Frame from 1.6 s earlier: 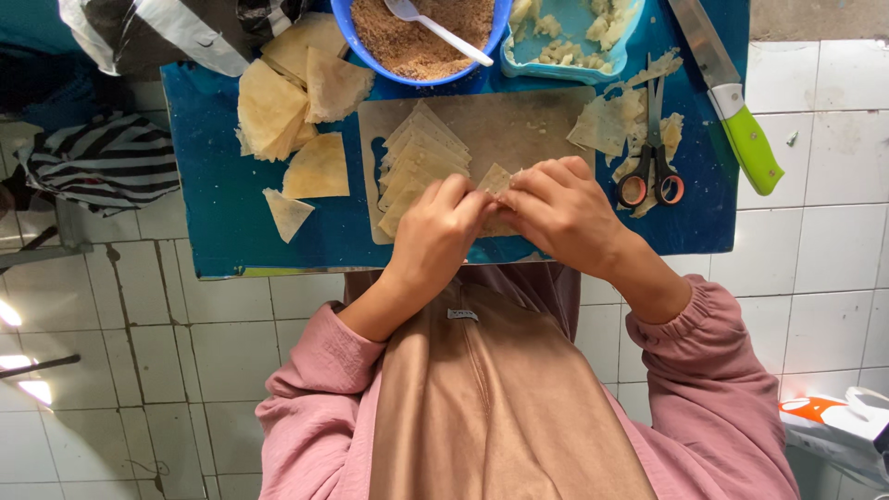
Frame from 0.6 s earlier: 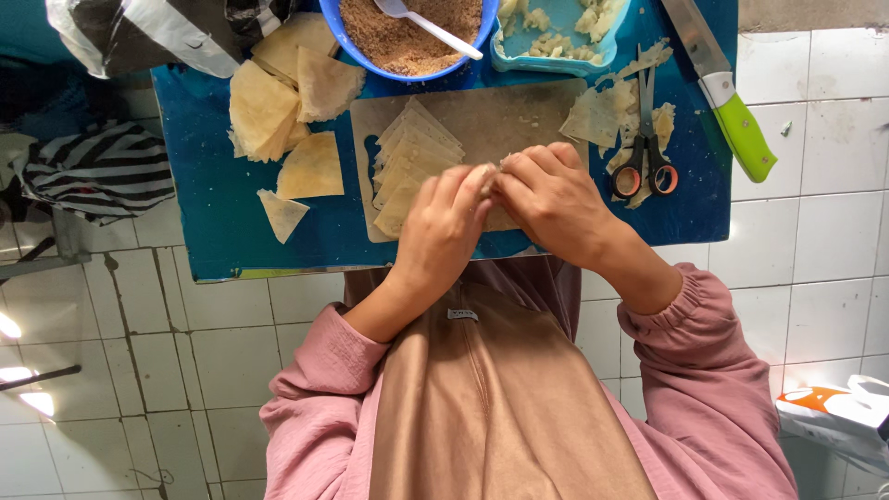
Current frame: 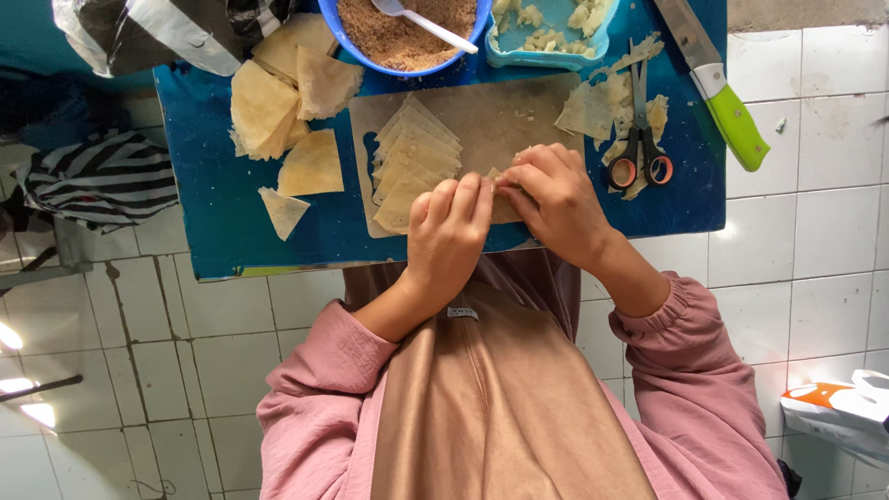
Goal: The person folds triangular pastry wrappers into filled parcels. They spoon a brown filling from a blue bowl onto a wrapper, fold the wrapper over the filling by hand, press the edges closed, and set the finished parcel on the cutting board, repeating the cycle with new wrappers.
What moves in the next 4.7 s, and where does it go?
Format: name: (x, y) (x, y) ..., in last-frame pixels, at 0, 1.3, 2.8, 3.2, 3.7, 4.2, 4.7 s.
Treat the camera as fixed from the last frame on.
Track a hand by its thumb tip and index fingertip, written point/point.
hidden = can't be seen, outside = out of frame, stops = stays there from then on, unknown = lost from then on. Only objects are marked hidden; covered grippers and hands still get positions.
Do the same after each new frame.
white plastic spoon: (422, 21) (422, 21) outside outside (545, 181) (520, 214) (444, 21)
triangular pastry wrapper: hidden (506, 171) (506, 171) (506, 171) (490, 183) (495, 178) (501, 177)
left hand: (475, 207)/(482, 174) (388, 171)/(382, 157) (486, 187)/(480, 180) (482, 187)/(482, 169) (467, 189)/(458, 155) (475, 189)/(463, 148) (487, 188)/(482, 167)
right hand: (507, 193)/(506, 183) (506, 142)/(495, 130) outside outside (598, 190)/(584, 180) (549, 261)/(535, 246) (483, 53)/(473, 26)

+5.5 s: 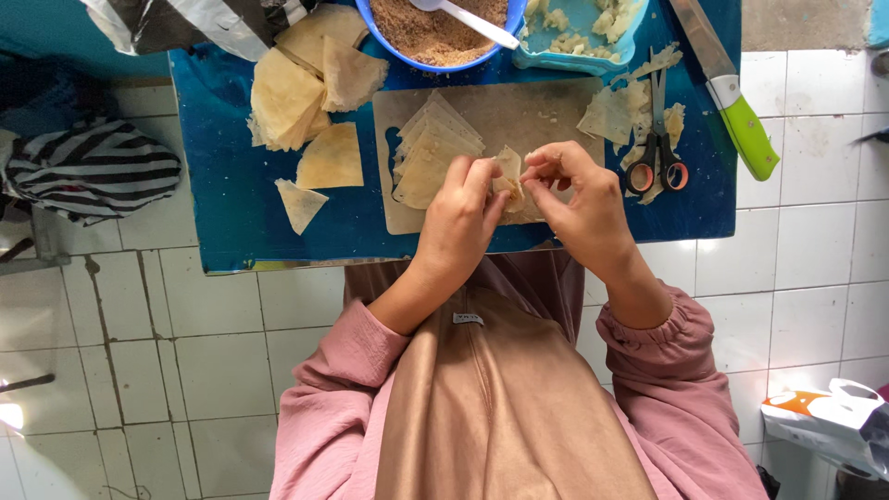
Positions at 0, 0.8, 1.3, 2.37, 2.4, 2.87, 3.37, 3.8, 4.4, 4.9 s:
triangular pastry wrapper: (510, 181) (509, 172) (509, 170) (508, 173) (509, 171) (506, 164) (498, 154) (537, 82) hidden hidden
triangular pastry wrapper: hidden hidden hidden hidden hidden hidden hidden hidden (434, 173) (506, 176)
left hand: (504, 195)/(499, 171) (498, 209)/(504, 187) (505, 184)/(498, 183) (499, 188)/(504, 158) (501, 187)/(505, 159) (486, 194)/(490, 160) (484, 178)/(465, 132) (412, 160)/(392, 117) (408, 151)/(403, 144) (408, 151)/(405, 138)
right hand: (532, 184)/(532, 164) (522, 190)/(527, 182) (516, 188)/(527, 186) (514, 187)/(517, 178) (514, 186)/(517, 177) (518, 174)/(522, 163) (518, 170)/(511, 145) (556, 82)/(557, 68) (483, 198)/(464, 181) (550, 196)/(538, 183)

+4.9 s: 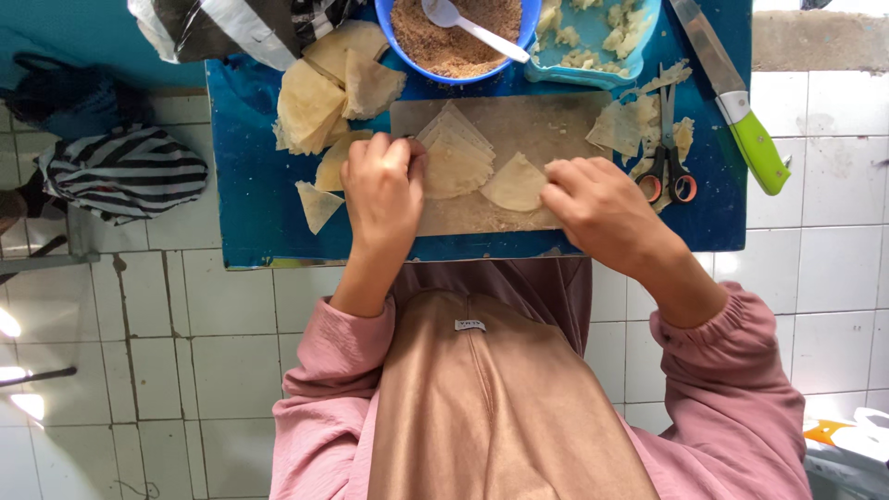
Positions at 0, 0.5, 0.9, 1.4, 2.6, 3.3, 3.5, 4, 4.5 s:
white plastic spoon: (475, 31) (477, 33) (466, 22) (541, 56) (528, 56) (476, 31) stops
left hand: (422, 159)/(419, 146) (506, 192)/(495, 186) (510, 193)/(506, 181) (491, 193)/(492, 172) (505, 197)/(501, 160) (506, 200)/(500, 177) (506, 200)/(499, 170) (503, 201)/(505, 179) (501, 207)/(505, 192)
right hand: (560, 206)/(548, 193) (504, 51)/(518, 26) (485, 16)/(474, 10) (606, 63)/(588, 54) (571, 86)/(567, 65) (541, 193)/(551, 188) (544, 183)/(547, 166) (521, 203)/(522, 185) (523, 194)/(530, 189)

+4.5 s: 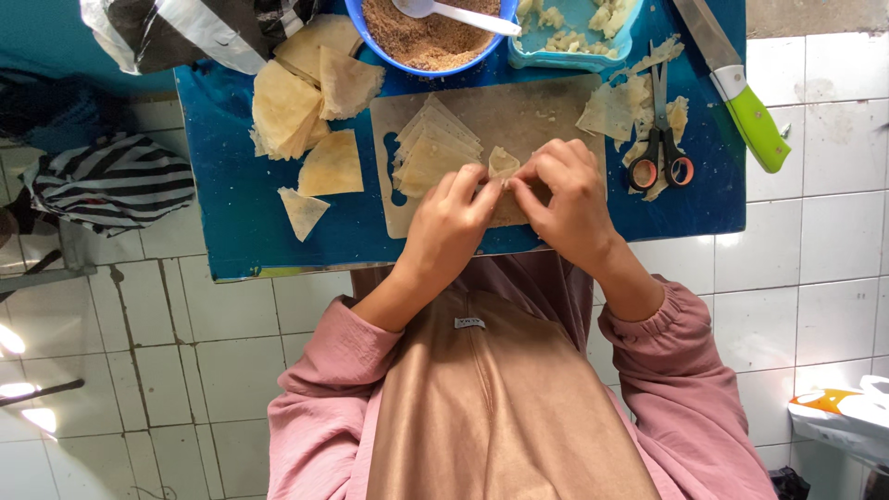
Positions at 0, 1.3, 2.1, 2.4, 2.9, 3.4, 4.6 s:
triangular pastry wrapper: (503, 168) (507, 177) (506, 169) (506, 172) (504, 183) stops
left hand: (493, 198)/(496, 183) (495, 195)/(494, 182) (485, 197)/(499, 168) (499, 184)/(501, 166) (493, 179)/(490, 170) (497, 170)/(490, 139) (482, 206)/(489, 171)
right hand: (515, 183)/(521, 177) (514, 196)/(515, 186) (518, 179)/(519, 170) (515, 184)/(518, 171) (513, 198)/(513, 180) stops

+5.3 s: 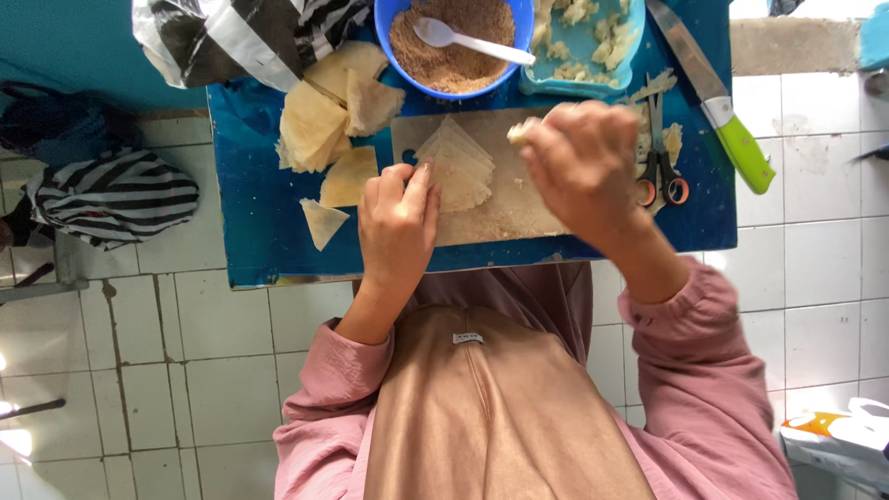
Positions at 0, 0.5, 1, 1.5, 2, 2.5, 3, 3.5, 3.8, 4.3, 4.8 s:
white plastic spoon: (474, 43) (474, 43) (474, 43) (468, 41) (453, 25) (523, 41) (555, 212) (537, 120) (462, 60) stops
triangular pastry wrapper: hidden (456, 175) (494, 190) (522, 194) (522, 194) (522, 194) (512, 209) (523, 209) (519, 203) (514, 193) (507, 188)
left hand: (436, 188)/(427, 161) (425, 149)/(416, 149) (425, 152)/(413, 153) (492, 204)/(476, 203) (519, 208)/(503, 203) (487, 204)/(480, 191) (485, 207)/(478, 184) (497, 209)/(495, 193) (502, 208)/(495, 201) stops
right hand: (530, 146)/(525, 130) (507, 182)/(497, 169) (542, 217)/(529, 204) (497, 58)/(513, 47) (467, 25)/(469, 35) (592, 26)/(570, 34) (594, 227)/(590, 221) (595, 146)/(578, 130) (521, 111)/(525, 102) (543, 189)/(540, 180) (515, 204)/(521, 196)

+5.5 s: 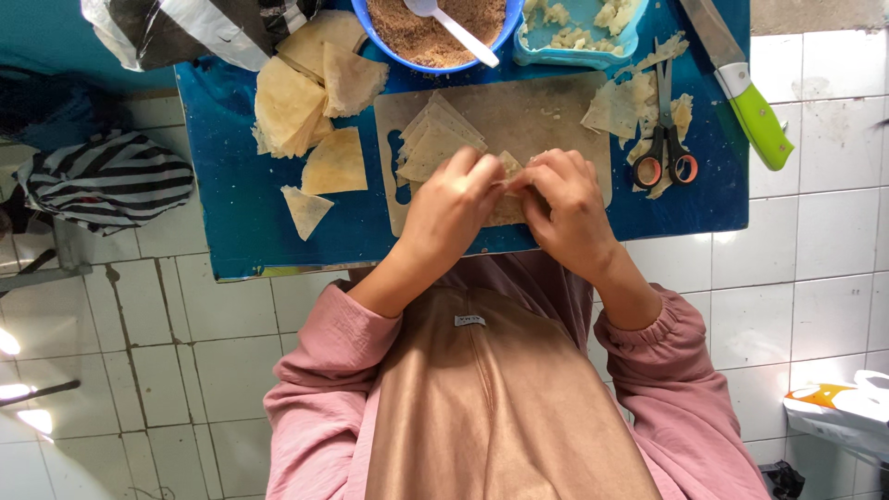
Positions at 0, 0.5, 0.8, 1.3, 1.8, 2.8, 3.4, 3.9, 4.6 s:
white plastic spoon: (451, 26) (451, 26) (451, 26) (451, 26) (451, 26) (451, 26) (451, 26) outside outside
triangular pastry wrapper: (508, 172) (505, 169) (502, 171) (510, 200) (509, 193) hidden hidden hidden hidden
triangular pastry wrapper: hidden hidden hidden hidden hidden (443, 139) (503, 183) (503, 183) (487, 183)
left hand: (499, 190)/(494, 180) (502, 181)/(487, 177) (489, 179)/(494, 160) (484, 212)/(491, 181) (496, 194)/(496, 149) (413, 129)/(407, 122) (439, 162)/(426, 144) (489, 185)/(479, 181) (465, 188)/(463, 169)
right hand: (522, 192)/(518, 184) (517, 182)/(523, 167) (511, 189)/(512, 176) (520, 195)/(528, 187) (514, 197)/(511, 183) (502, 155)/(488, 137) (546, 159)/(536, 132) (476, 4)/outside outside

